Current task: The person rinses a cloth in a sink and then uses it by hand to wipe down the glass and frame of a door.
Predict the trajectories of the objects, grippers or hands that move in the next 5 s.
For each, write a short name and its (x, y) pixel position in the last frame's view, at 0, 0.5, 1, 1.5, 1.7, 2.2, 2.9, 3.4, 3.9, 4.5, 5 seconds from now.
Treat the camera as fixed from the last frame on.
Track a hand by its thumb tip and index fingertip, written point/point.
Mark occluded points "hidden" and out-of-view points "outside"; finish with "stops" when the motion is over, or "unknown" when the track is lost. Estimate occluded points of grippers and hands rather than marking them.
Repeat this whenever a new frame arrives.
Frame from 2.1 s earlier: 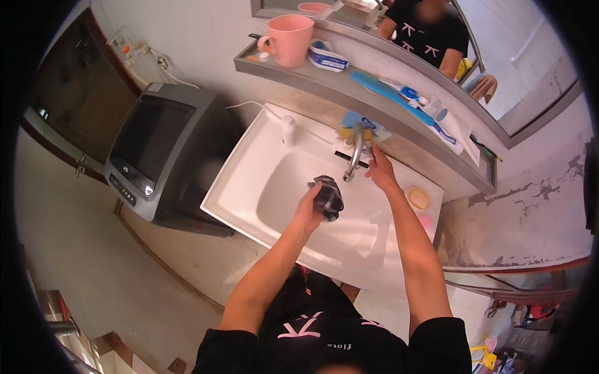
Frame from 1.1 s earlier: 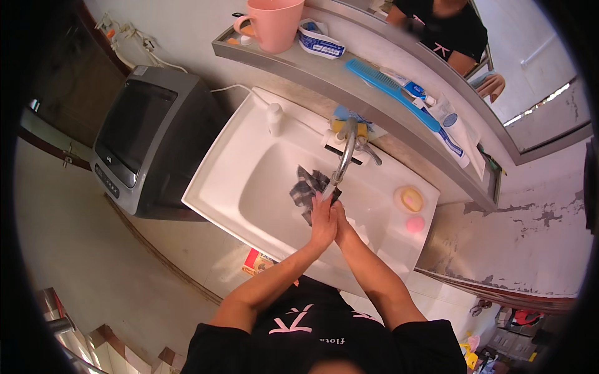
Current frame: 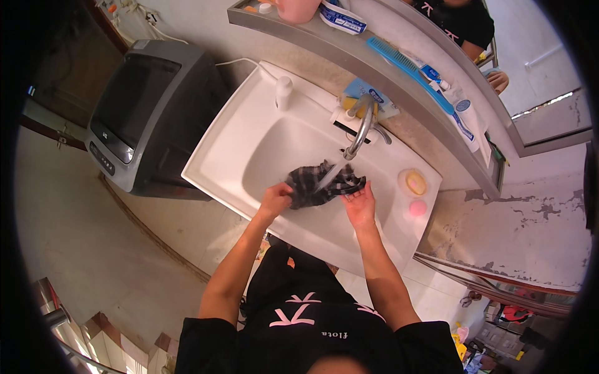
dark plaid cloth: (323, 184) (340, 192) (336, 187) (326, 197) (330, 190) (330, 180) (326, 189) (325, 192) (330, 191) (337, 193) (330, 197)
left hand: (285, 198)/(288, 188) (351, 202)/(345, 194) (339, 189)/(334, 177) (331, 174)/(331, 178) (335, 179)/(331, 173) (330, 164)/(326, 168) (309, 193)/(306, 185) (321, 198)/(321, 192) (326, 205)/(323, 205) (332, 206)/(329, 203) (328, 192)/(326, 194)
right hand: (362, 183)/(357, 179) (354, 191)/(341, 190) (340, 170)/(332, 170) (321, 203)/(320, 195) (321, 202)/(320, 193) (322, 190)/(328, 179) (346, 184)/(349, 176) (334, 194)/(332, 190) (344, 195)/(341, 187) (346, 197)/(345, 190) (341, 196)/(341, 192)

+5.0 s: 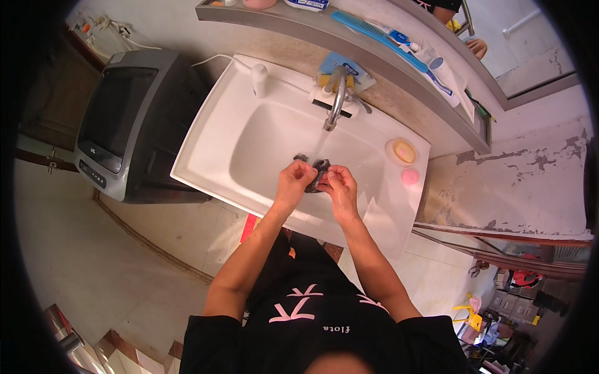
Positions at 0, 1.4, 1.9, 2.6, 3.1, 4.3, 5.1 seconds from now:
dark plaid cloth: (317, 175) (338, 166) (308, 164) (320, 169) (302, 165) (319, 161) (312, 168)
left hand: (315, 170)/(313, 172) (321, 156)/(326, 162) (291, 148)/(296, 144) (317, 146)/(313, 148) (268, 161)/(268, 149) (308, 174)/(329, 156) (305, 168)/(306, 161)
right hand: (328, 173)/(328, 168) (352, 160)/(341, 159) (330, 144)/(312, 149) (320, 141)/(314, 150) (344, 145)/(333, 153) (311, 182)/(310, 172) (315, 171)/(316, 163)

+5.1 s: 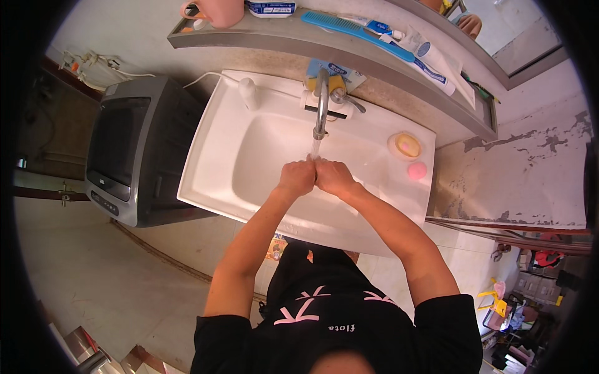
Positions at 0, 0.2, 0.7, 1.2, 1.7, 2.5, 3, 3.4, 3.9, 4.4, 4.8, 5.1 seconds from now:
dark plaid cloth: (314, 175) (311, 176) (304, 171) (319, 170) (325, 194) (305, 162) (322, 204) (327, 206) (323, 193) (320, 182) (257, 195) (178, 240)
chrome faucet lever handle: (355, 104) (355, 104) (351, 106) (340, 105) stops
left hand: (308, 175)/(308, 168) (315, 189)/(309, 190) (316, 176)/(311, 169) (306, 167)/(303, 161) (331, 188)/(330, 178) (317, 158)/(307, 144) (335, 197)/(337, 171) (342, 178)/(347, 176) (348, 168)/(350, 170) (327, 174)/(317, 167) (251, 205)/(242, 194) (176, 261)/(168, 257)
right hand: (318, 177)/(318, 169) (320, 171)/(319, 165) (349, 124)/(354, 112) (309, 183)/(307, 181) (335, 178)/(311, 180) (333, 158)/(315, 172) (316, 215)/(316, 208) (315, 224)/(318, 212) (315, 210)/(318, 203) (311, 196)/(324, 167) (271, 186)/(265, 171) (182, 209)/(177, 206)

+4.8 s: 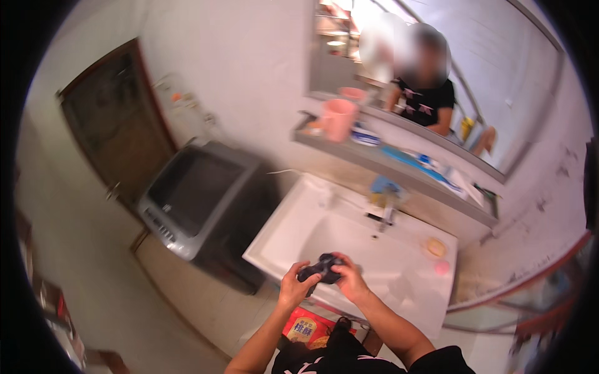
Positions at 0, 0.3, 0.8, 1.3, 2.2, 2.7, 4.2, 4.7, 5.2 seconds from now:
dark plaid cloth: (322, 269) (234, 287) (154, 303) (139, 255) (99, 183) (88, 140) (106, 65) (108, 62) (80, 85)
red-framed frosted glass door: (94, 173) (94, 173) (94, 173) (94, 173) (94, 173) (75, 137) (118, 116) (130, 120) (106, 114)
left hand: (317, 274)/(309, 266) (219, 305)/(214, 298) (157, 302)/(152, 297) (121, 260)/(121, 264) (97, 187)/(98, 179) (96, 138)/(87, 127) (109, 58)/(107, 50) (106, 56)/(106, 49) (81, 78)/(80, 76)
right hand: (335, 264)/(331, 253) (254, 262)/(246, 260) (151, 284)/(155, 290) (144, 223)/(143, 226) (119, 180)/(119, 178) (111, 167)/(115, 161) (144, 126)/(149, 126) (154, 119)/(165, 119) (79, 90)/(77, 86)

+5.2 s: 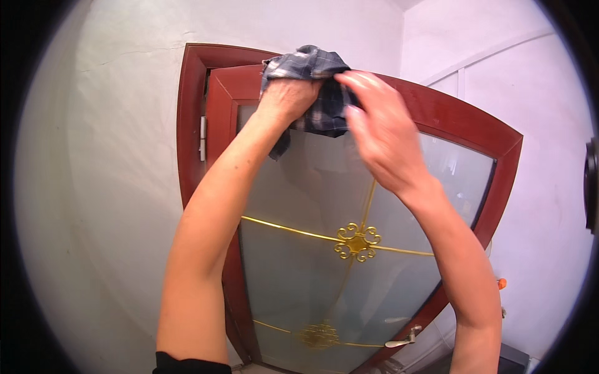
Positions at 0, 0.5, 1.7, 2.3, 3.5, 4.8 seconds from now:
dark plaid cloth: (305, 92) (236, 90) (450, 181) (409, 278) (331, 197) (239, 124)
left hand: (326, 73)/(325, 65) (257, 74)/(258, 61) (474, 196)/(478, 163) (418, 291)/(433, 273) (335, 216)/(332, 191) (234, 132)/(224, 103)
right hand: (362, 111)/(356, 82) (250, 77)/(260, 56) (480, 206)/(489, 186) (412, 296)/(430, 279) (318, 225)/(320, 194) (235, 122)/(231, 98)

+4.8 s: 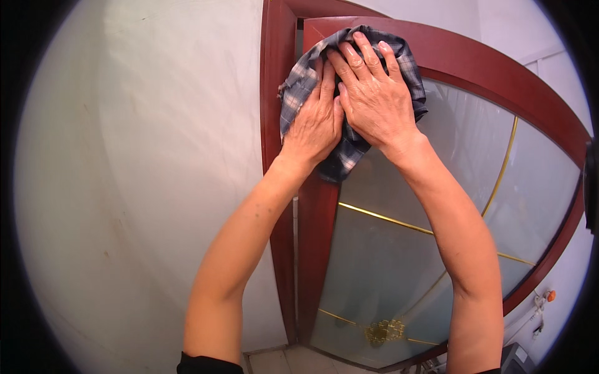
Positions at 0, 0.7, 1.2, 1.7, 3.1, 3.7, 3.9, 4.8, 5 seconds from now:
dark plaid cloth: (348, 93) (408, 247) (495, 278) (479, 293) (399, 315) (366, 272) (363, 313) (323, 292) (332, 310)
left hand: (341, 103)/(327, 66) (400, 261)/(405, 241) (485, 289)/(496, 283) (471, 308)/(487, 295) (382, 315)/(399, 313) (361, 276)/(354, 259) (358, 317)/(351, 302) (334, 292)/(319, 279) (344, 310)/(330, 300)
right hand: (343, 91)/(337, 60) (408, 256)/(414, 242) (499, 285)/(507, 280) (482, 300)/(498, 293) (404, 325)/(410, 317) (370, 285)/(368, 270) (364, 316)/(356, 305) (321, 300)/(311, 290) (327, 316)/(318, 306)

